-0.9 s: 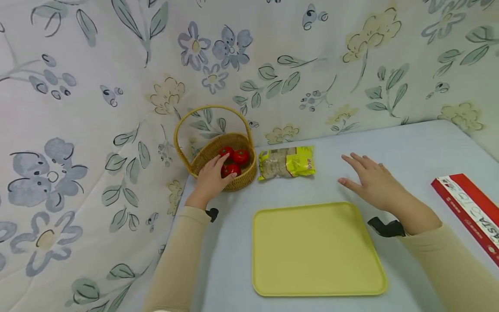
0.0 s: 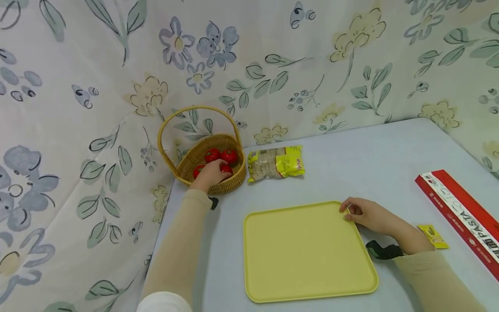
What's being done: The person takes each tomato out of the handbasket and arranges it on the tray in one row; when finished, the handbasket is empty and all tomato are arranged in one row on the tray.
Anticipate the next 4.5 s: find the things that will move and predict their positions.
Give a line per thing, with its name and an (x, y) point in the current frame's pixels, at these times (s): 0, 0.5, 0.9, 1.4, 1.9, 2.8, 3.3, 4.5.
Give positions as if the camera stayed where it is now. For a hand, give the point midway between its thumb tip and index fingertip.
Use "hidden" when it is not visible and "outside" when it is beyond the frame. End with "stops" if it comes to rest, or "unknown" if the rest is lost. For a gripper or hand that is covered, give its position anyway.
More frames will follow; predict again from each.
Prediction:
red tomato: (225, 170) (227, 163) (260, 222) (262, 233) stops
red tomato: (198, 172) (198, 172) (198, 172) (198, 172) (203, 175) (203, 169) (265, 182) (283, 226)
left hand: (228, 169) (233, 161) (267, 223) (271, 234) (207, 168) (205, 166) (270, 181) (278, 201)

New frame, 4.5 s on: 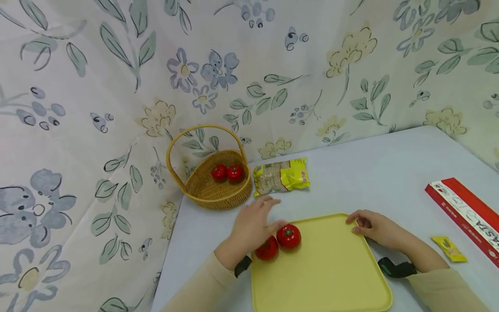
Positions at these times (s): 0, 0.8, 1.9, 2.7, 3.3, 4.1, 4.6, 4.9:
red tomato: (235, 173) (236, 173) (237, 176) (312, 230) (317, 234) stops
left hand: (281, 212) (237, 172) (240, 174) (318, 232) (319, 232) (299, 229) (222, 164) (223, 162)

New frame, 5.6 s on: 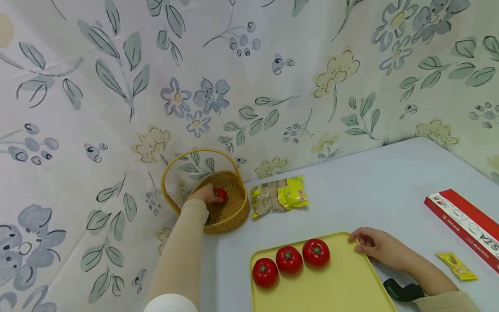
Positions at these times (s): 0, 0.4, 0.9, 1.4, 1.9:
red tomato: (220, 195) (222, 198) (224, 191) (304, 219) (334, 231)
left hand: (217, 197) (222, 197) (229, 189) (310, 219) (338, 233)

